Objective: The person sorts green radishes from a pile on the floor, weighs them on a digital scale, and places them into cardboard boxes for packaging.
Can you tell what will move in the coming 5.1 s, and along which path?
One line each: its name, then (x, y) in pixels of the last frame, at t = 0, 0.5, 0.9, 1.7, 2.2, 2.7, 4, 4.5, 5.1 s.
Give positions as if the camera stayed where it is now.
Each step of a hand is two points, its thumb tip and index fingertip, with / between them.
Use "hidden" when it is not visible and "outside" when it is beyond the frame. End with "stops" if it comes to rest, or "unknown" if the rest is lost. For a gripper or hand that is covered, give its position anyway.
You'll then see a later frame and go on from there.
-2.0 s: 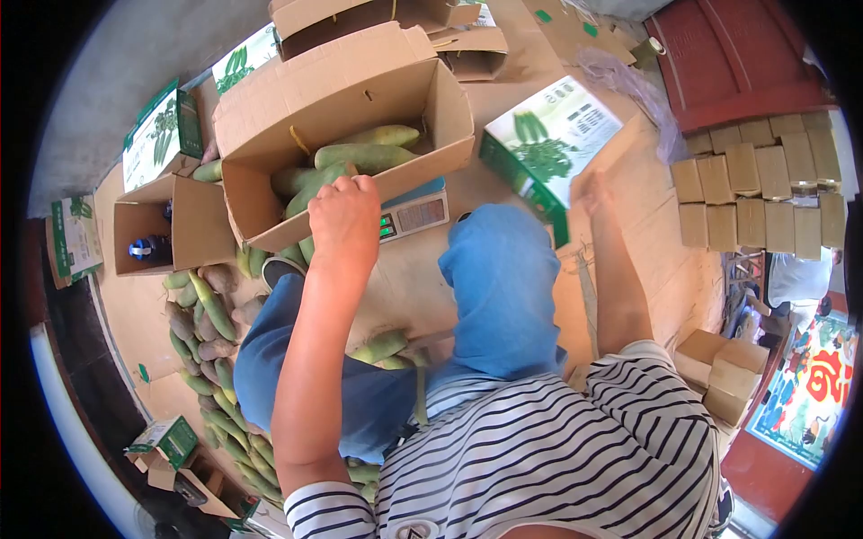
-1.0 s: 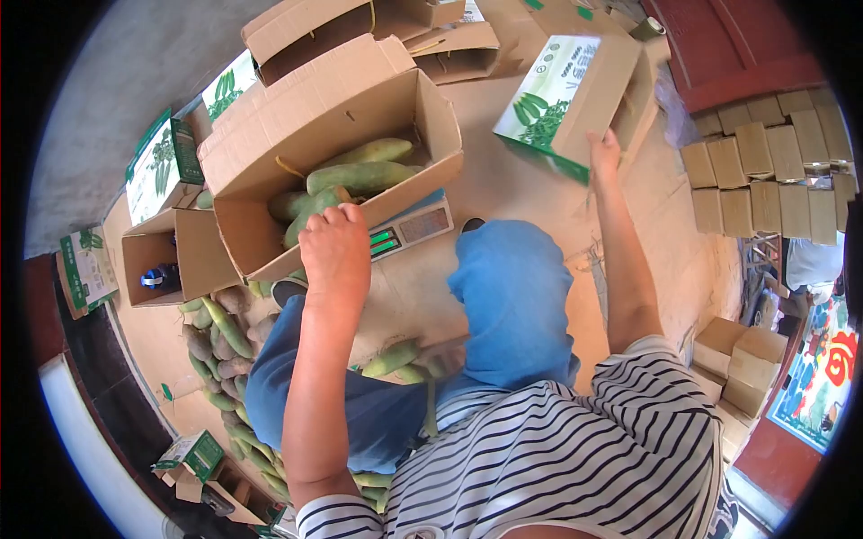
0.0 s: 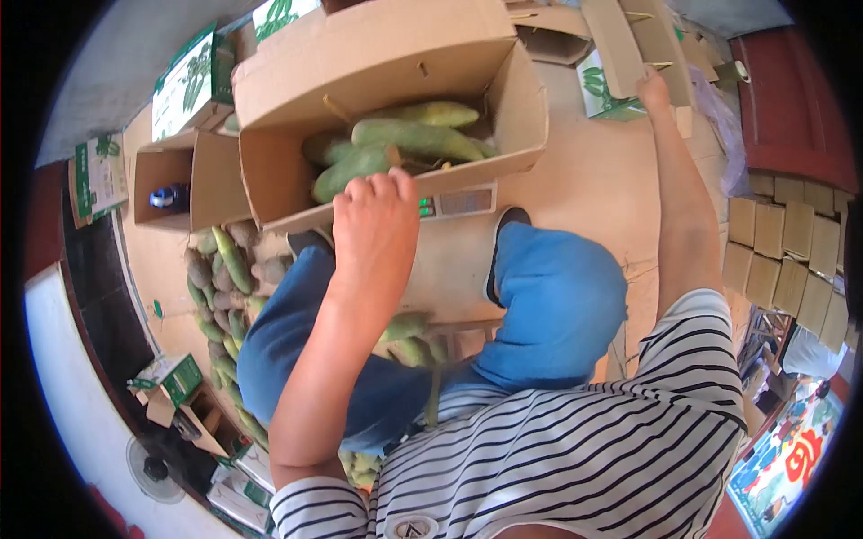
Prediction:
green and white printed cardboard box: (628, 57) (627, 86) stops
green and white printed cardboard box: hidden hidden (719, 533) (667, 271) (661, 232) (671, 252) (686, 32) (697, 27) (684, 49)
left hand: (395, 213)/(391, 177) (350, 188)/(332, 161) (272, 208)/(256, 189) (320, 207)/(302, 180) (357, 220)/(340, 199) (362, 218)/(357, 198) (361, 207)/(363, 201) (364, 206)/(364, 200) (367, 202)/(361, 192)
right hand: (639, 74)/(643, 63) (601, 132)/(591, 115) (572, 272)/(558, 247) (694, 263)/(723, 261) (623, 234)/(640, 233) (663, 263)/(669, 261) (738, 58)/(742, 45) (736, 36)/(744, 19) (400, 77)/(402, 61)

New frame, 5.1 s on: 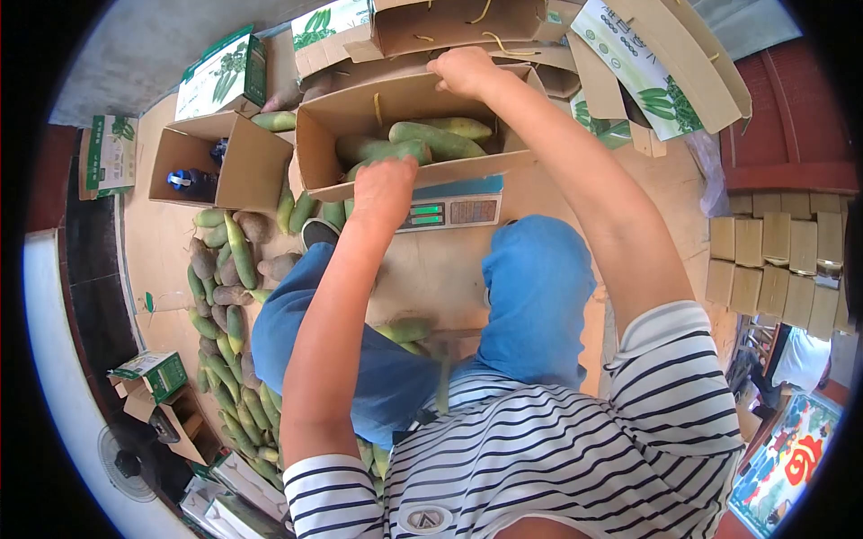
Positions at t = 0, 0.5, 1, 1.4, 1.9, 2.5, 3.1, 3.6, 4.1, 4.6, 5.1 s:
green and white printed cardboard box: (658, 65) (658, 65) (658, 65) (658, 65) (671, 58) (663, 54) (459, 112) (433, 138) (431, 127) (408, 142) (408, 145)
cardboard box filled with green radishes: (418, 135) (558, 175) (644, 326) (640, 347) (640, 347) (640, 347) (640, 347) (640, 347) (640, 347) (640, 347) hidden
left hand: (405, 182)/(401, 172) (531, 206)/(532, 200) (650, 282)/(656, 275) (541, 212)/(539, 197) (483, 217)/(476, 205) (468, 237)/(468, 229) (466, 244)/(469, 236) (479, 252)/(479, 239) (476, 258)/(479, 235) (479, 270)/(484, 241) (531, 269)/(524, 242)
right hand: (440, 88)/(442, 76) (599, 154)/(603, 143) (657, 352)/(656, 354) (658, 372)/(655, 382) (719, 91)/(733, 77) (684, 105)/(693, 97) (518, 177)/(525, 163) (494, 194)/(472, 155) (440, 167)/(441, 158) (434, 174)/(423, 141) (410, 161)/(409, 140)

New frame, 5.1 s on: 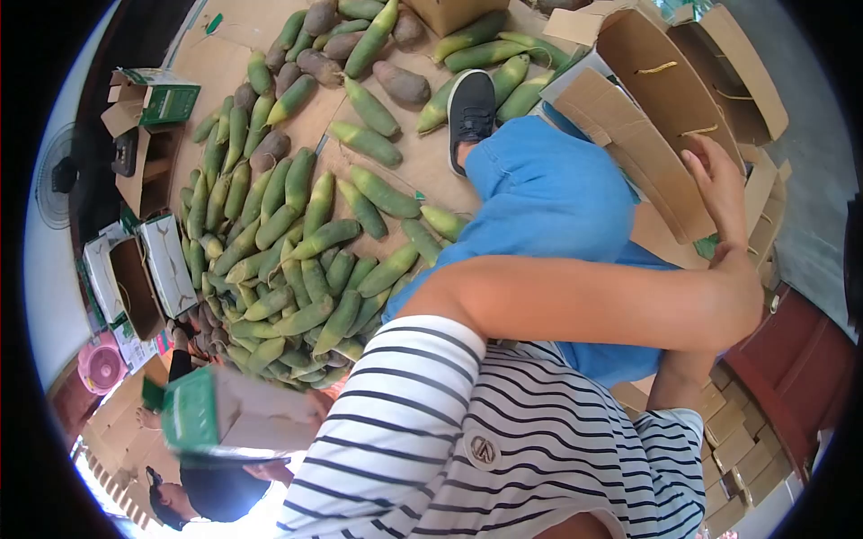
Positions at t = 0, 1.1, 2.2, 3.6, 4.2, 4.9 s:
green and white printed cardboard box: (650, 121) (673, 122) (656, 134) (667, 134) (659, 125) (674, 121)
green radish: (384, 193) (420, 143) hidden hidden hidden hidden
green radish: (361, 208) (361, 208) (368, 210) (663, 131) hidden hidden
green radish: (325, 239) (325, 239) (325, 239) hidden (335, 239) (645, 82)
left hand: (705, 302)/(710, 281) (430, 170)/(409, 151) (367, 197)/(350, 195) (386, 197)/(375, 175) (323, 270)/(309, 269) (562, 132)/(556, 100)
right hand: (691, 152)/(694, 138) (672, 173)/(679, 165) (668, 169)/(671, 156) (667, 172)/(673, 162) (663, 173)/(668, 161) (664, 178)/(670, 169)

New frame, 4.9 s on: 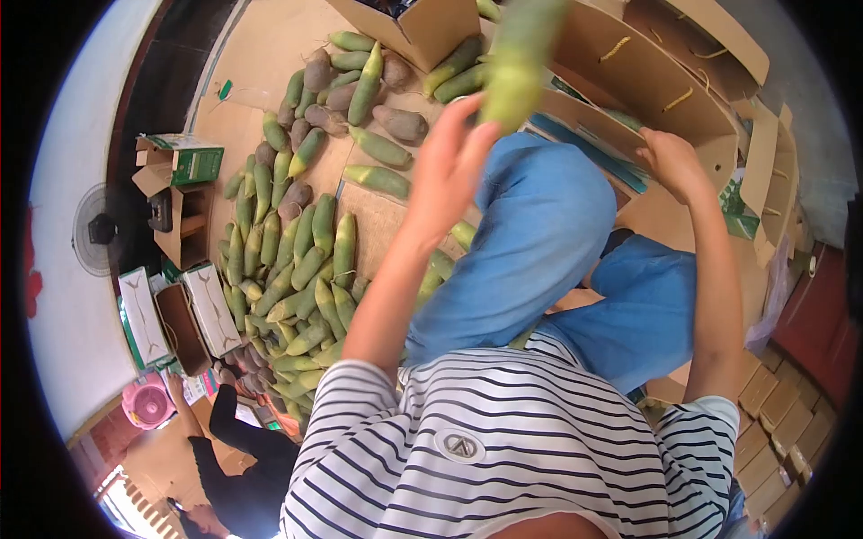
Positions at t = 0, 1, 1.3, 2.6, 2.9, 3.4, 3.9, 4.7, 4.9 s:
green and white printed cardboard box: (634, 92) (621, 110) (617, 104) (623, 105) (617, 102) (629, 107) (634, 102) (659, 119) (663, 116)
green radish: (429, 286) (429, 286) (413, 283) (623, 84) (623, 84) (623, 84) (623, 84) (623, 84) hidden
green radish: (464, 234) (464, 234) (464, 234) (464, 234) (466, 236) (475, 239) (448, 249) (564, 14) (619, 89)
left hand: (490, 129)/(484, 103) (406, 320)/(393, 302) (407, 306)/(391, 291) (434, 254)/(427, 234) (463, 248)/(475, 230) (456, 245)/(462, 227) (455, 251)/(449, 229) (585, 53)/(569, 17) (524, 82)/(513, 63)
right hand: (643, 152)/(647, 141) (642, 142)/(645, 122) (641, 141)/(644, 122) (639, 146)/(641, 132) (639, 140)/(641, 127) (641, 141)/(645, 125) (643, 145)/(651, 137) (646, 149)/(642, 145) (648, 149)/(641, 144)

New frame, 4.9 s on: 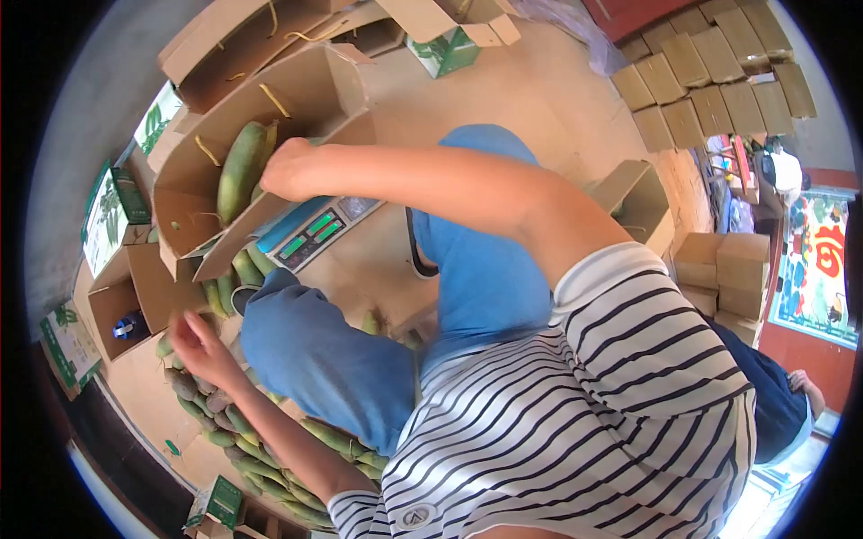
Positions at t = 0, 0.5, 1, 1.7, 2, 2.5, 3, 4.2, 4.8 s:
green and white printed cardboard box: (263, 155) (254, 164) (242, 171) (248, 170) (260, 193) (249, 200) hidden (249, 201) (244, 172)
green radish: hidden hidden hidden (101, 355) (235, 212) hidden hidden hidden hidden
green radish: hidden hidden hidden hidden (392, 424) (392, 424) (392, 424) (391, 419) (156, 318)
left hand: (195, 314)/(182, 312) (343, 374)/(334, 373) (355, 370)/(347, 370) (139, 313)/(118, 322) (222, 331)/(202, 332) (408, 383)/(397, 370) (420, 387)/(410, 373) (402, 416)/(387, 411) (168, 362)/(138, 374)
right hand: (289, 188)/(287, 188) (290, 197)/(285, 189) (288, 202)/(284, 192) (288, 198)/(282, 187) (282, 207)/(273, 196) (280, 197)/(267, 185) unknown

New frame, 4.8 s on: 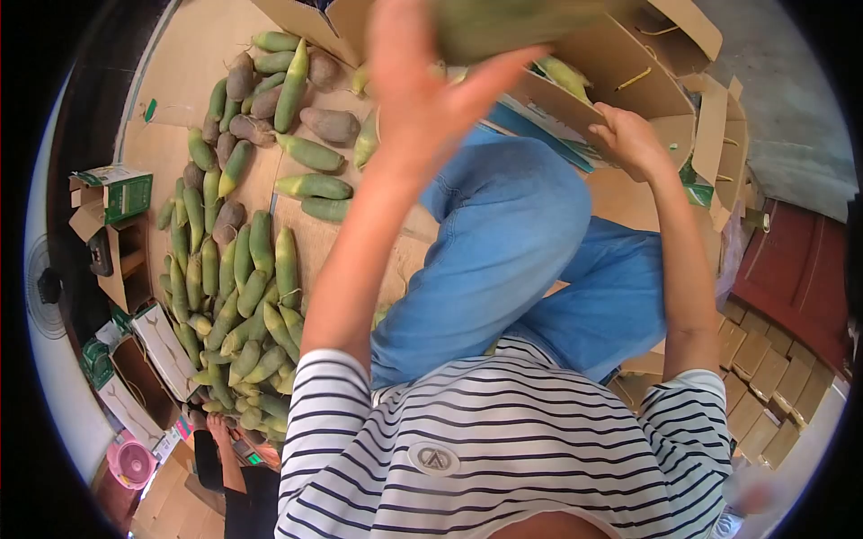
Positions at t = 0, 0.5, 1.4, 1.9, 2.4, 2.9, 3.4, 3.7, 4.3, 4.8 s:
green and white printed cardboard box: (614, 88) (578, 89) (575, 88) (602, 83) (578, 81) (562, 66) (612, 73) (624, 83) (623, 88) (625, 101)
green radish: (328, 209) (328, 209) (328, 209) (328, 209) (328, 209) (329, 212) (351, 179) (615, 29) (627, 82) (627, 82)
green radish: (318, 320) (318, 320) (330, 303) (482, 14) (583, 71) (583, 71) (583, 71) (583, 71) (583, 71) hidden
left hand: (512, 58)/outside (400, 211)/(384, 191) (345, 309)/(320, 290) (509, 35)/outside (380, 233)/(370, 218) (366, 214)/(368, 202) (358, 195)/(331, 173) (583, 69)/outside (339, 284)/(320, 266) (321, 345)/(296, 347)
right hand: (596, 128)/(598, 110) (598, 126)/(596, 105) (598, 126)/(596, 105) (598, 130)/(599, 110) (596, 128)/(596, 114) (594, 127)/(594, 112) (599, 132)/(602, 120) (598, 133)/(600, 120) (596, 136)/(601, 125) (582, 76)/(568, 77)

